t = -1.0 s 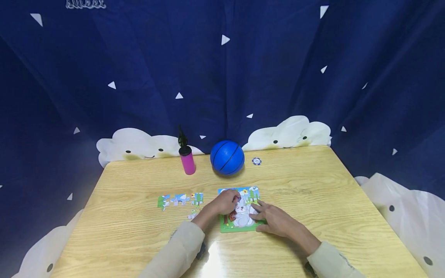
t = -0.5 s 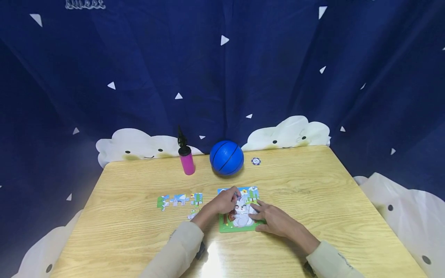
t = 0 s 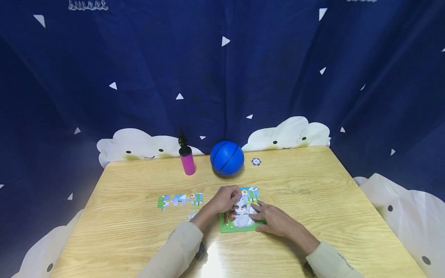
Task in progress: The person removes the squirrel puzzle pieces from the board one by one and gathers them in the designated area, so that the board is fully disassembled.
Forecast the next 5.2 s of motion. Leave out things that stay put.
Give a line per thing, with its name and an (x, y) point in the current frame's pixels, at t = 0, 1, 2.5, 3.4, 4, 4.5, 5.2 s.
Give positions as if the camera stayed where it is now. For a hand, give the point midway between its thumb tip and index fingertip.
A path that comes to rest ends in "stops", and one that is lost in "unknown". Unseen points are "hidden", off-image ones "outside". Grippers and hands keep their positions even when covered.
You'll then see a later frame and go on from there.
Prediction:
puzzle piece with squirrel's cheek and torso: (240, 208) (199, 209) (178, 216) stops
left hand: (242, 197) (200, 196) (189, 200) (229, 205) (231, 210) (231, 210) (233, 202)

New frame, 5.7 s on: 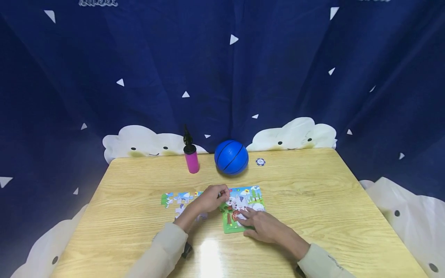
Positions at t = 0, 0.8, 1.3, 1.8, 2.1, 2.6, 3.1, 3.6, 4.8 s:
puzzle piece with tree and squirrel's face: (227, 205) (182, 206) (166, 211) (163, 217) stops
left hand: (230, 197) (184, 197) (168, 205) (166, 209) (168, 210) (170, 203) (196, 197) (234, 205) (257, 213)

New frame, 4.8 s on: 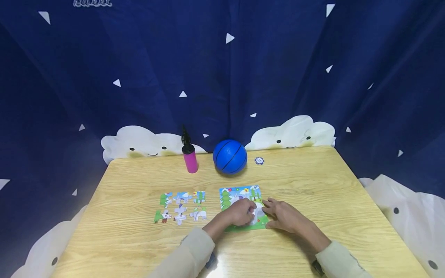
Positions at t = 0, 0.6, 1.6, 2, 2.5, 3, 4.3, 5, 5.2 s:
corner puzzle piece with tail and grass: (259, 219) (258, 219) (258, 217) (240, 216) (210, 221) (199, 229) stops
left hand: (256, 212) (257, 209) (259, 206) (242, 206) (211, 210) (201, 218) (227, 205) (244, 211) (244, 211)

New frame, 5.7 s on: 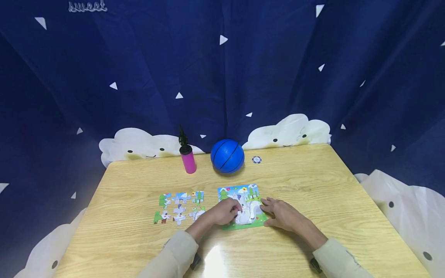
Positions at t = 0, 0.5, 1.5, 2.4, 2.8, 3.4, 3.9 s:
edge puzzle piece with squirrel's belly: (242, 219) (242, 219) (207, 215) (177, 232) (178, 234) stops
left hand: (241, 211) (242, 211) (205, 207) (176, 224) (177, 227) (194, 217) (224, 208)

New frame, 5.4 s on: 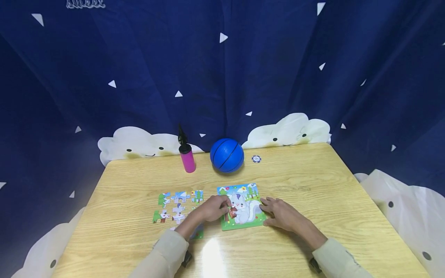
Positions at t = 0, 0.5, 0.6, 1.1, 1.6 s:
corner puzzle piece with acorn and trunk: (229, 219) (229, 216) (225, 215) (198, 214) (165, 220)
left hand: (232, 208) (228, 206) (225, 205) (200, 203) (167, 210)

